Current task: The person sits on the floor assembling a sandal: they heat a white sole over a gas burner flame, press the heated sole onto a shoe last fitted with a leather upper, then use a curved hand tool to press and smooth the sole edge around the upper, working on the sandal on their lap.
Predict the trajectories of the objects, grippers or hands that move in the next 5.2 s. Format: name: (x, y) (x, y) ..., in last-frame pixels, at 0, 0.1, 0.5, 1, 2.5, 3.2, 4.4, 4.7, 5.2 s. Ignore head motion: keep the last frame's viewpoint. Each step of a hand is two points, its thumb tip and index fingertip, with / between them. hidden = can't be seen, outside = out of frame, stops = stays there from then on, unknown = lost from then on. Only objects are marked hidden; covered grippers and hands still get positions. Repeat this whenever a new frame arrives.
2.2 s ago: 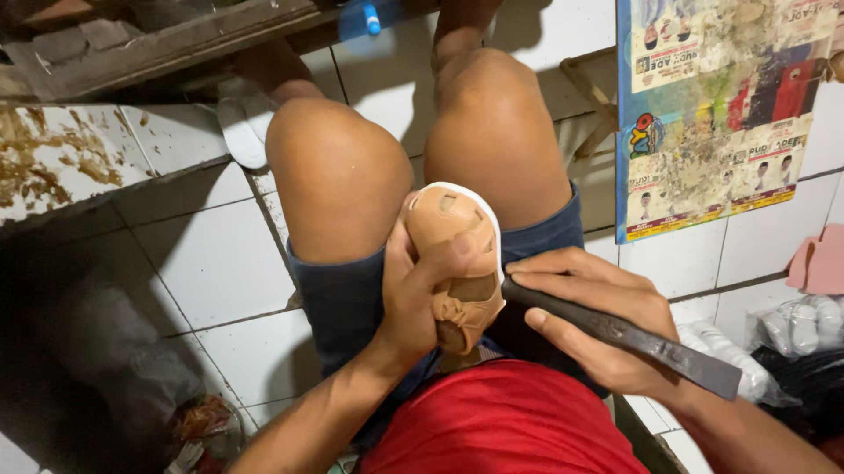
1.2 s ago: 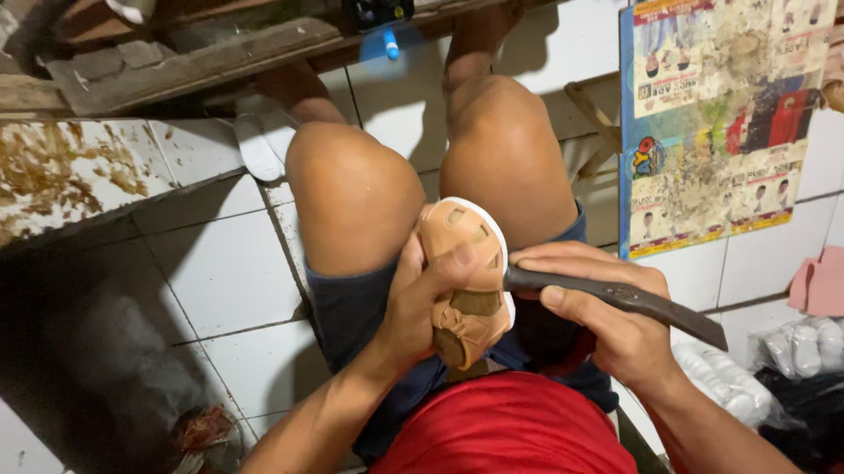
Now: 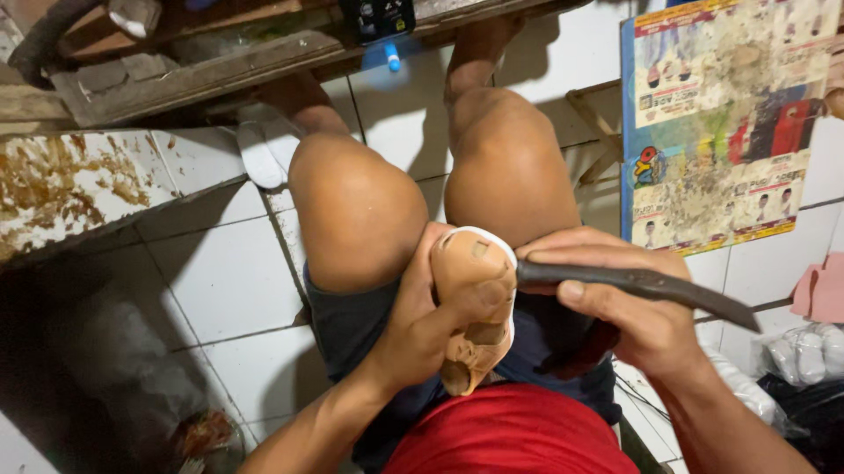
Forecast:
tan sandal with white sole on a last: (473, 300) (475, 303) (478, 313) (503, 294) (431, 231) (431, 245) (456, 248) (458, 294) (451, 281)
dark metal cobbler's hammer: (636, 283) (641, 279) (651, 265) (669, 241) (629, 310) (618, 321) (644, 279) (650, 300) (626, 291)
left hand: (497, 287)/(480, 248) (502, 298)/(482, 259) (498, 297)/(493, 261) (538, 322)/(505, 277) (447, 222)/(378, 170) (458, 248)/(364, 179) (501, 282)/(423, 189) (436, 288)/(420, 206) (450, 280)/(442, 202)
right hand: (570, 291)/(540, 261) (571, 289)/(543, 258) (573, 295)/(539, 260) (611, 282)/(566, 260) (580, 297)/(544, 252) (568, 321)/(535, 288) (558, 293)/(535, 266) (588, 316)/(548, 287) (543, 297)/(518, 270)

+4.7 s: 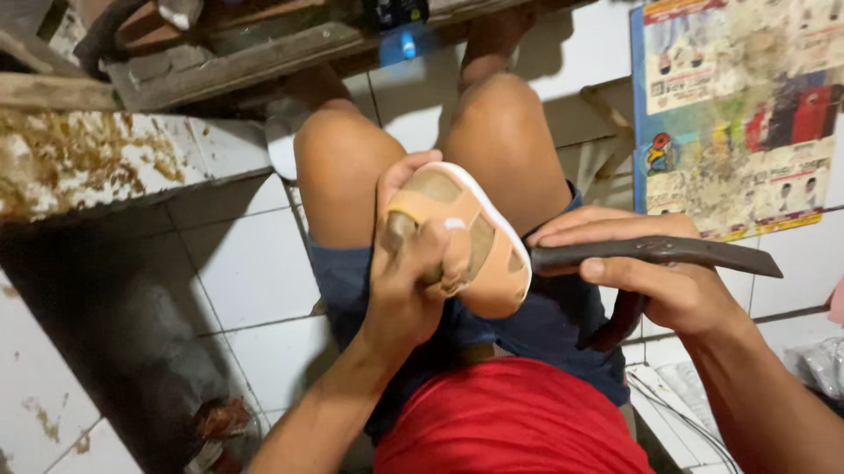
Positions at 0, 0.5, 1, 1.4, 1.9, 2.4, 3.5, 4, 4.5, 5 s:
tan sandal with white sole on a last: (462, 240) (457, 231) (461, 237) (462, 248) (466, 243) (521, 261) (556, 322) (553, 360) (563, 352) (582, 187)
dark metal cobbler's hammer: (651, 252) (627, 242) (623, 228) (621, 219) (633, 213) (669, 158) (678, 194) stops
left hand: (440, 229)/(428, 161) (454, 226)/(449, 159) (473, 231)/(471, 169) (456, 240)/(466, 177) (490, 261)/(488, 198) (562, 337)/(517, 184) (602, 394)/(592, 280) (602, 432)/(581, 323) (624, 423)/(574, 279) (594, 215)/(600, 141)
right hand: (590, 269)/(551, 245) (546, 250)/(522, 225) (543, 228)/(519, 210) (553, 246)/(518, 226) (547, 234)/(517, 217) (648, 151)/(666, 120) (563, 385)/(556, 241) (559, 420)/(552, 279) (578, 423)/(558, 267) (594, 279)/(680, 178)

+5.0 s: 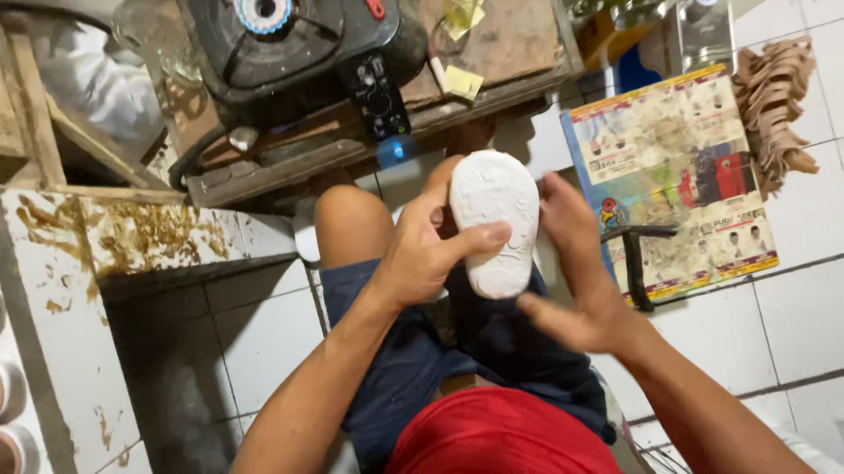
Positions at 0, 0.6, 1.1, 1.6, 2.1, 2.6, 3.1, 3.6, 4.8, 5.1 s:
tan sandal with white sole on a last: (494, 221) (489, 247) (509, 271) (502, 308) (498, 306) (502, 300) (564, 293) (558, 292) (548, 305) (546, 306)
left hand: (499, 235)/(506, 193) (488, 248)/(498, 221) (509, 312)/(509, 235) (512, 340)/(464, 255) (508, 321)/(450, 288) (506, 311)/(453, 264) (535, 333)/(518, 267) (532, 336)/(517, 266) (521, 348)/(498, 302) (518, 348)/(506, 288)
right hand: (519, 289)/(540, 204) (496, 256)/(493, 202) (520, 288)/(512, 233) (513, 327)/(549, 299) (495, 347)/(542, 306) (508, 337)/(548, 301) (587, 305)/(584, 310) (588, 307)/(577, 296) (577, 333)/(557, 310) (577, 329)/(555, 309)

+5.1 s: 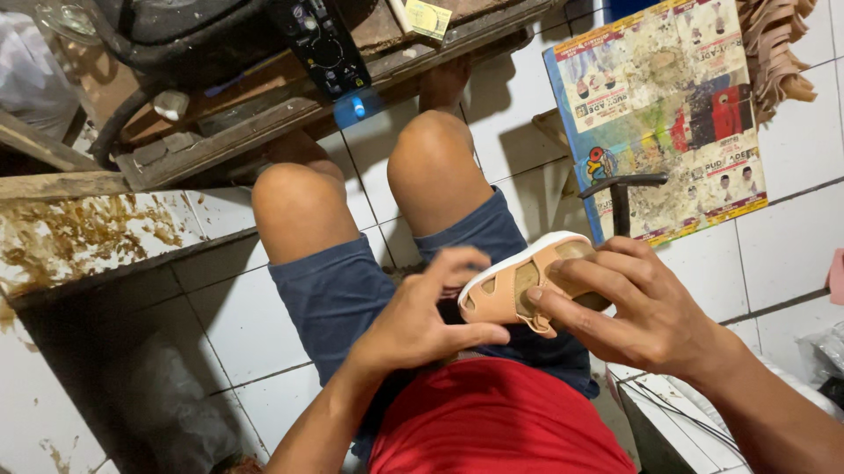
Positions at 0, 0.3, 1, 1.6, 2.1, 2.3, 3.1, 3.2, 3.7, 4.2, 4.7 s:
tan sandal with white sole on a last: (527, 284) (523, 290) (529, 298) (623, 130) (640, 118) (640, 119) (602, 79) (526, 108) (414, 226) (382, 247) outside
left hand: (498, 332)/(484, 264) (470, 288)/(508, 271) (478, 294)/(516, 276) (422, 251)/(431, 219) (492, 270)/(503, 240) (516, 271)/(528, 244) (504, 228)/(480, 170) (506, 215)/(444, 128) (419, 264)/(400, 187) (393, 311)/(335, 212) outside
right hand: (561, 308)/(538, 294) (566, 308)/(540, 301) (561, 325)/(530, 311) (617, 137)/(639, 134) (654, 127)/(701, 99) (626, 122)/(667, 109) (640, 119)/(593, 114) (549, 170)/(549, 153) (509, 233)/(455, 175) (432, 256)/(387, 221) (247, 353)/(227, 345)

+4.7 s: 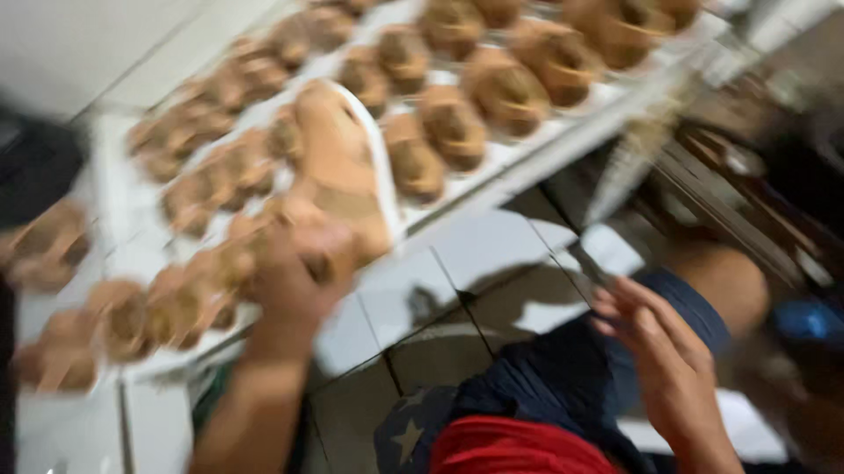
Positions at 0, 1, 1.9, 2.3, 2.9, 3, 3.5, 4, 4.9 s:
tan sandal with white sole on a last: (340, 178) (138, 316) hidden hidden hidden hidden hidden hidden hidden
tan soleless sandal upper on a last: hidden (57, 229) (727, 404) (667, 338) (789, 427) (795, 464) (688, 464) (693, 469) (776, 446)
tan soleless sandal upper on a last: hidden hidden hidden hidden (711, 343) (736, 363) (757, 400) outside outside
left hand: (316, 221)/(309, 239) (48, 205)/(9, 197) unknown
right hand: (647, 313)/(620, 285) (639, 248)/(626, 241) (814, 432)/(725, 355) (709, 331)/(643, 301) outside/(812, 394) outside/(840, 442) outside outside outside/(738, 453)

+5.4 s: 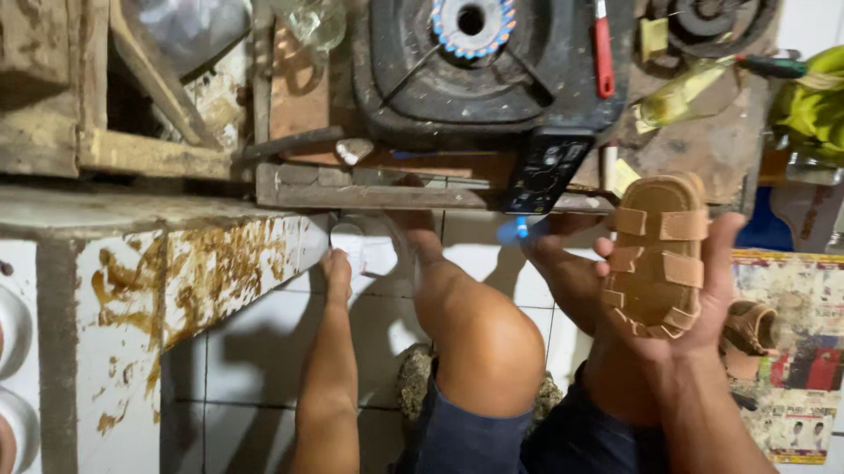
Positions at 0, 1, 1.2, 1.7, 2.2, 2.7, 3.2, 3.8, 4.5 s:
tan soleless sandal upper on a last: (655, 257) (730, 244) (698, 244) (659, 245) (652, 242) (644, 227) outside outside (658, 206)
white rubber sole: (347, 246) outside outside outside outside outside (342, 50) (341, 58) (408, 140)
left hand: (342, 227)/(347, 229) outside outside outside outside (477, 16)/outside (273, 7)/outside (229, 25)/outside (320, 130)/(374, 61)
right hand: (751, 221)/(652, 208) (762, 194)/(664, 181) (733, 196)/(646, 189) (688, 193)/(616, 180) (680, 192)/(604, 182) (667, 170)/(613, 168) outside outside (704, 138)/(598, 123)

